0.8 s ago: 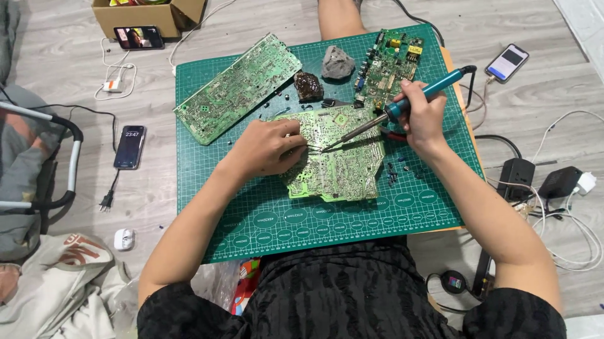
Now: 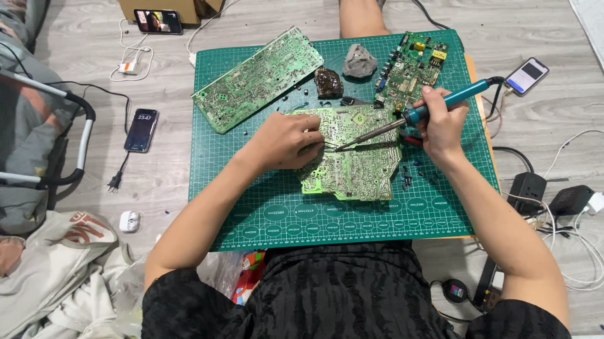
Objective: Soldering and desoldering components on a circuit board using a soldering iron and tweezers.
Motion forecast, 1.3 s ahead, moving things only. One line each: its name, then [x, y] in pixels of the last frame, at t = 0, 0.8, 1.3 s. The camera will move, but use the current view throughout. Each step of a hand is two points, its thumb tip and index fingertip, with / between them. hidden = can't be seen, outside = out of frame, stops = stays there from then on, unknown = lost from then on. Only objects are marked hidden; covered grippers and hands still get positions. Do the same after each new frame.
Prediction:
right hand: [428, 86]/[419, 106] [435, 81]/[430, 102] [441, 80]/[431, 102]

